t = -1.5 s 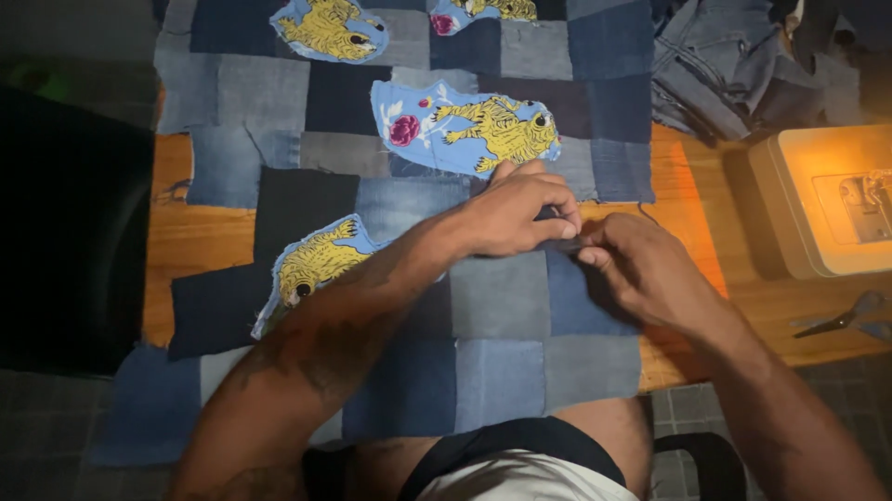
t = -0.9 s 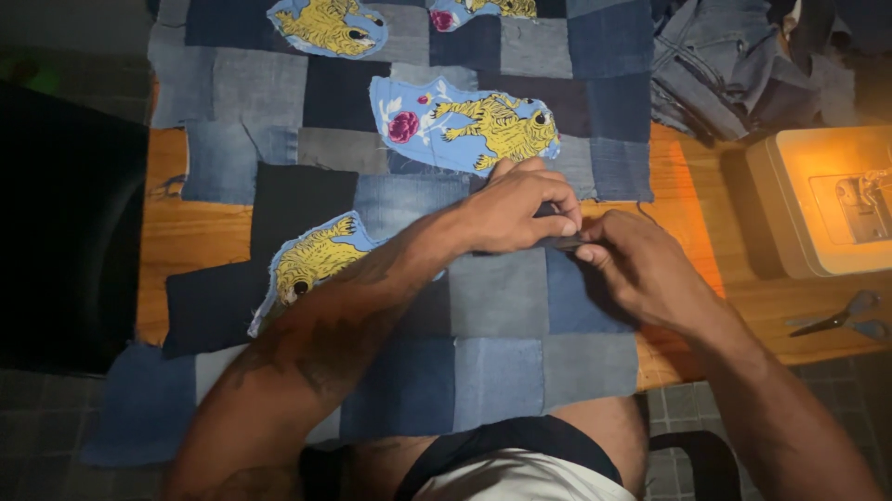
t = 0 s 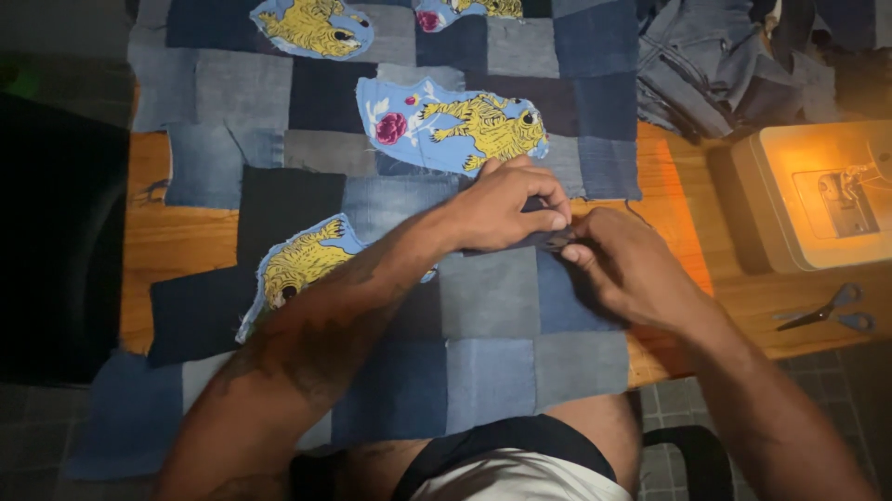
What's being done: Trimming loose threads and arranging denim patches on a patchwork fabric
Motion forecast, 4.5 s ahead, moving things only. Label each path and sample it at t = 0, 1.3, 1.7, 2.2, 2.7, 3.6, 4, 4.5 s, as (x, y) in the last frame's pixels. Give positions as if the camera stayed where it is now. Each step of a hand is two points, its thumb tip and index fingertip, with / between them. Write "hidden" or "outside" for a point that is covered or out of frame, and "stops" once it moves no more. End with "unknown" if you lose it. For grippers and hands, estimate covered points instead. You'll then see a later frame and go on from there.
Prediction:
denim patchwork panel with stepped edge and tiger appliques: (379, 328) (380, 329) (380, 328) (379, 327) (380, 327) (392, 318) stops
purple thread snips: (557, 245) (559, 243) (560, 241) (557, 242) (558, 243) (635, 250) (658, 269) (658, 269)
left hand: (572, 227)/(563, 219) (573, 222)/(565, 217) (573, 219)/(566, 215) (573, 218)/(566, 216) (573, 217)/(566, 213) (519, 234)/(524, 211) (530, 212)/(538, 193) (539, 253)/(529, 239)
right hand: (566, 251)/(572, 242) (564, 249)/(573, 244) (566, 249)/(573, 242) (563, 249)/(568, 243) (562, 250)/(571, 243) (642, 257)/(639, 223) (542, 261)/(549, 211) (563, 224)/(562, 248)

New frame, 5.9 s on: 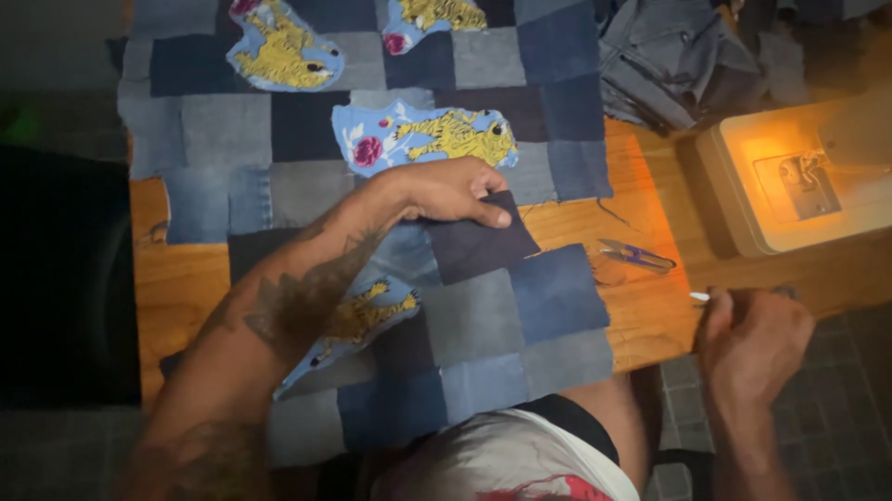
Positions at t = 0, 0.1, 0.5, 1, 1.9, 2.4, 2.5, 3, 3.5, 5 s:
denim patchwork panel with stepped edge and tiger appliques: (383, 338) (383, 343) (389, 347) (388, 346) (389, 348) (388, 350) (389, 348) (389, 350) (394, 352) (403, 350)
blue-handled scissors: (736, 298) (715, 303) (694, 315) (689, 314) (547, 315) (538, 310) (539, 309) (539, 317) (540, 317) (536, 291)
left hand: (508, 224)/(503, 220) (506, 218)/(504, 216) (509, 184)/(497, 209) (491, 185)/(499, 195) (498, 237)/(527, 213) (495, 239)/(526, 213) (494, 239)/(525, 214) (522, 244)/(547, 240) (532, 263)/(550, 266) (551, 265)/(579, 254)
right hand: (722, 295)/(725, 310) (701, 323)/(706, 328) (727, 356)/(690, 317) (746, 378)/(692, 317) (563, 348)/(540, 323) (549, 344)/(528, 310) (547, 345)/(528, 310) (550, 351)/(531, 315) (555, 351)/(537, 318) (554, 326)/(539, 298)

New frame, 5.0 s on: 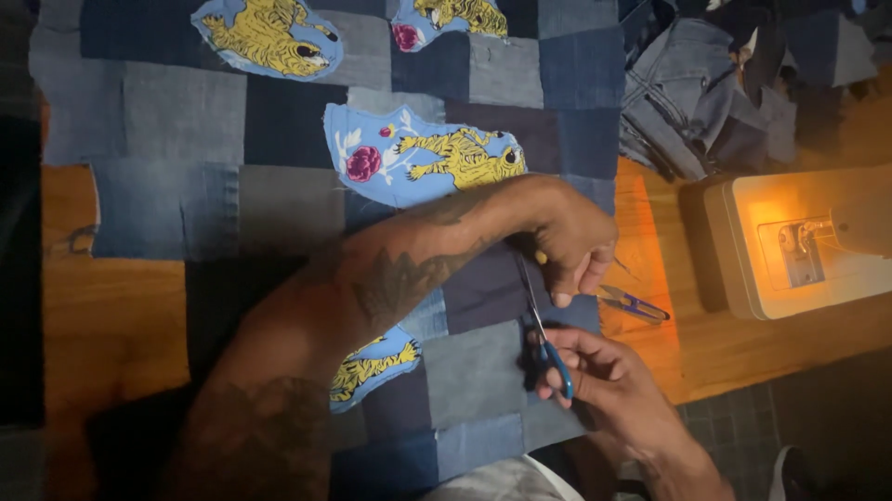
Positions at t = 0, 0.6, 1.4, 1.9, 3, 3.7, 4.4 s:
denim patchwork panel with stepped edge and tiger appliques: (383, 383) (383, 384) (386, 385) (388, 381) (389, 394) (386, 415) (395, 407)
blue-handled scissors: (544, 338) (539, 317) (535, 297) (532, 283) (699, 306) (753, 342) (753, 342)
dark curved denim scrap: hidden (541, 270) (547, 259) (551, 245) (566, 88) stops
left hand: (556, 305)/(581, 293) (568, 299)/(594, 281) (583, 287)/(604, 262) (594, 274)/(612, 246) (501, 254)/(467, 234) (453, 320)/(410, 285) (442, 265)/(434, 253)
right hand: (557, 374)/(537, 337) (555, 353)/(533, 316) (547, 330)/(529, 292) (533, 312)/(524, 280) (701, 344)/(715, 351) (527, 350)/(533, 297) (539, 326)/(550, 322)

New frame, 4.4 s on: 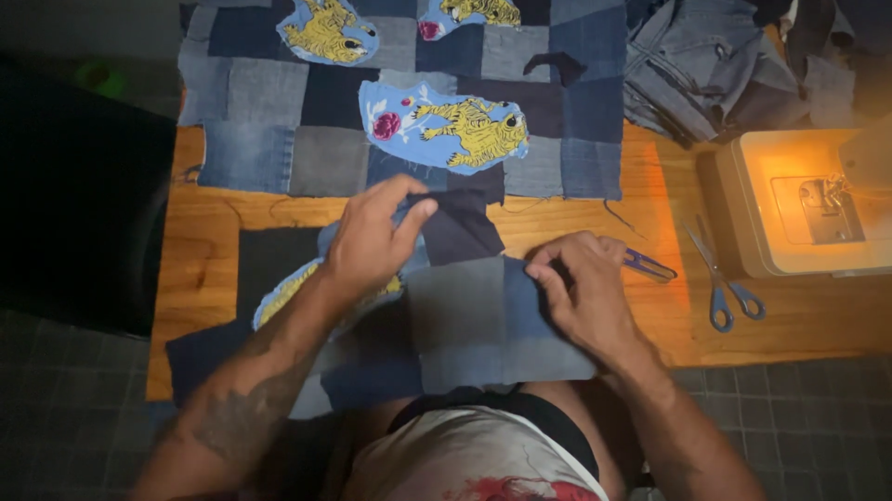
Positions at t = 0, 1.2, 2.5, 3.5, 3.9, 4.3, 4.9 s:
denim patchwork panel with stepped edge and tiger appliques: (387, 323) (382, 333) (380, 340) (410, 297) (407, 303) (412, 306) (380, 280)
left hand: (431, 205)/(427, 197) (480, 329)/(477, 327) (451, 292)/(422, 271) (184, 161)/(167, 167) (474, 225)/(475, 186) (480, 198)/(485, 208) (506, 163)/(505, 132)
right hand: (523, 271)/(534, 269) (508, 265)/(512, 264) (493, 276)/(496, 270) (660, 164)/(695, 128) (589, 211)/(599, 183) (588, 248)/(599, 208) (495, 274)/(512, 229)

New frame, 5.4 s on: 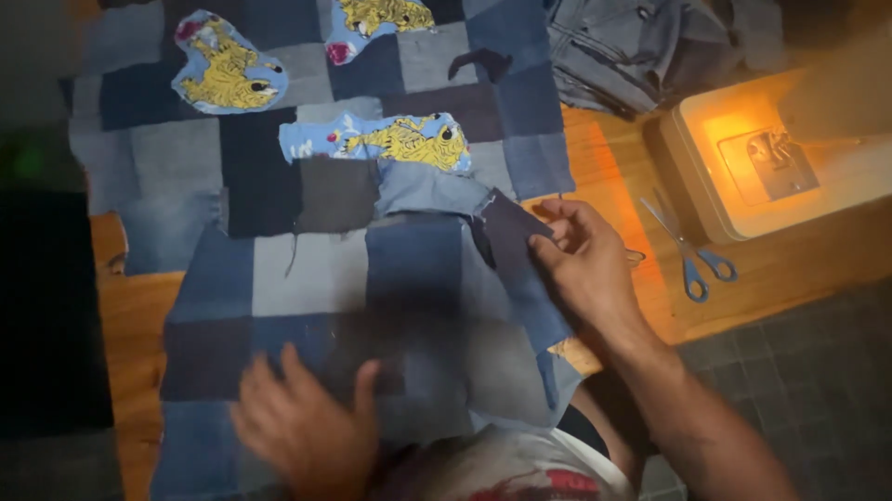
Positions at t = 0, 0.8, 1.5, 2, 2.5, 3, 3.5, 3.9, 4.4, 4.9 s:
denim patchwork panel with stepped edge and tiger appliques: (362, 320) (348, 334) (346, 342) (364, 352) (359, 346) (340, 308) (318, 284) (305, 294) (299, 311) (299, 311)
left hand: (371, 361)/(295, 349) (351, 187)/(321, 195) (548, 258)/(536, 261) (548, 278)/(549, 255) (414, 234)/(426, 193) (405, 109)/(424, 70) (379, 296)/(319, 213) (417, 294)/(371, 215) (458, 335)/(444, 260) (518, 392)/(508, 312)
right hand: (533, 238)/(539, 211) (535, 295)/(553, 250) (575, 311)/(590, 266) (538, 304)/(559, 249) (566, 279)/(581, 296) (555, 287)/(562, 308) (552, 321)/(561, 320) (503, 398)/(492, 283) (535, 415)/(514, 285) (662, 283)/(662, 264)

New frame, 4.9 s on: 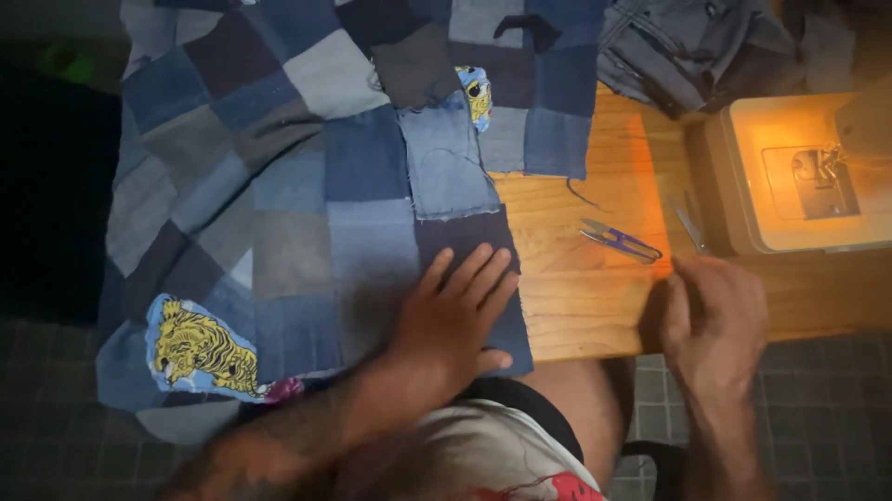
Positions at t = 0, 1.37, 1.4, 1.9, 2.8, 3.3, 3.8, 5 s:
blue-handled scissors: (701, 248) (696, 302) (697, 304) (573, 375) (566, 410) (550, 421) (545, 400) (544, 399)
left hand: (507, 360)/(514, 278) (516, 359)/(520, 358) (514, 360)/(520, 357) (522, 366)/(526, 357) (526, 366)/(525, 364) (522, 379)/(527, 378) (526, 383)/(524, 385) (520, 369)/(521, 358)
right hand: (677, 277)/(681, 258) (708, 353)/(721, 310) (709, 355)/(716, 314) (588, 408)/(563, 384) (581, 454)/(559, 411) (561, 468)/(539, 429) (562, 445)/(534, 416) (555, 431)/(536, 404)

